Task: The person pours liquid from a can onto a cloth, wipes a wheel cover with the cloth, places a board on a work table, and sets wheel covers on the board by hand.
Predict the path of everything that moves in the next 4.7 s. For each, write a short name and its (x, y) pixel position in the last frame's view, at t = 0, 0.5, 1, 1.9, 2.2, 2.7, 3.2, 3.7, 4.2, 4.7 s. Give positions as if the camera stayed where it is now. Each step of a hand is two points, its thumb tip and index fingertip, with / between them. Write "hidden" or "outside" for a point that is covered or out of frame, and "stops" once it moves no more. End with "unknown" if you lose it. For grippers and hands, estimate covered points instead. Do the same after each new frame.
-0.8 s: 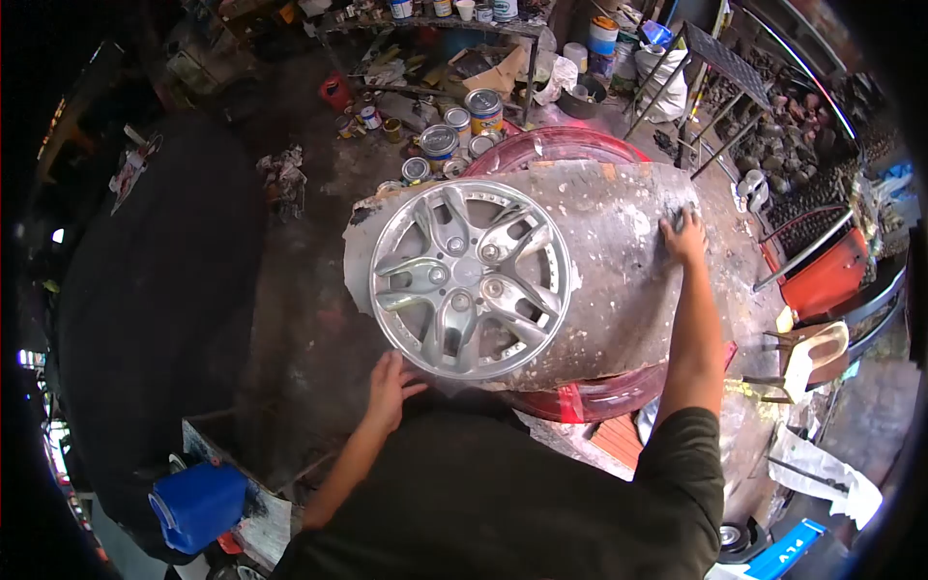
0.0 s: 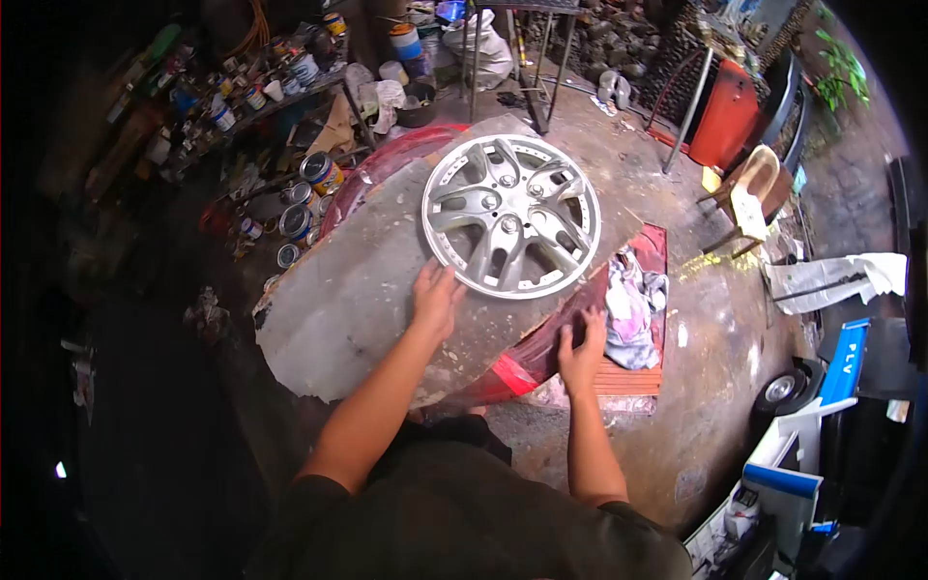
left hand: (446, 267)/(440, 257) (372, 373)/(362, 337) (393, 437)/(419, 423) (472, 578)/(478, 565) outside outside outside outside outside outside
right hand: (569, 328)/(583, 311) (507, 395)/(529, 369) (462, 526)/(474, 525) outside outside outside outside outside outside outside

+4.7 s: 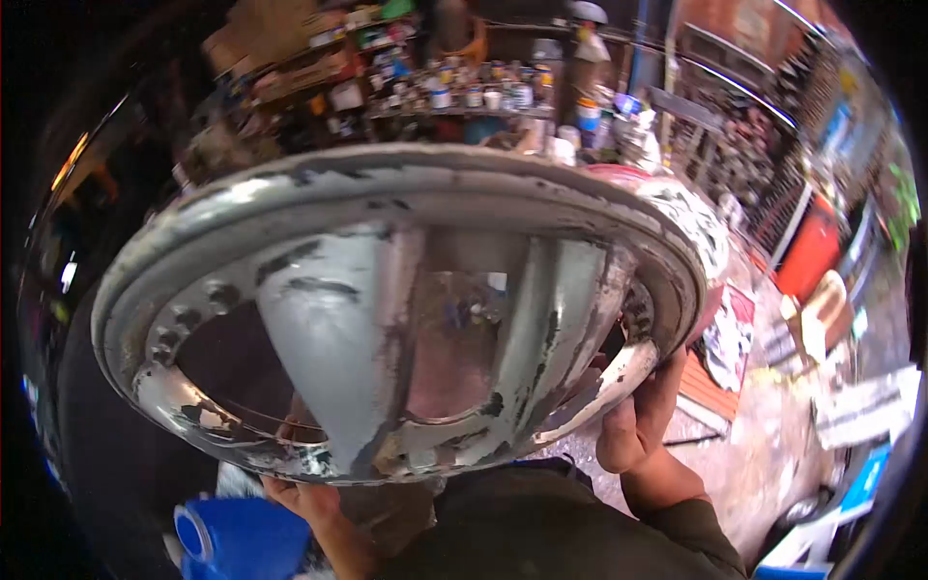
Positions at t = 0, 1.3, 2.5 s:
silver wheel cover: (399, 312) (581, 234) (586, 233)
small dark cloth: hidden (615, 258) (652, 270)
left hand: (292, 455)/(273, 438) (542, 256)/(540, 240) (637, 286)/(641, 270)
right hand: (608, 394)/(651, 301) (614, 260)/(624, 234) (662, 256)/(674, 242)

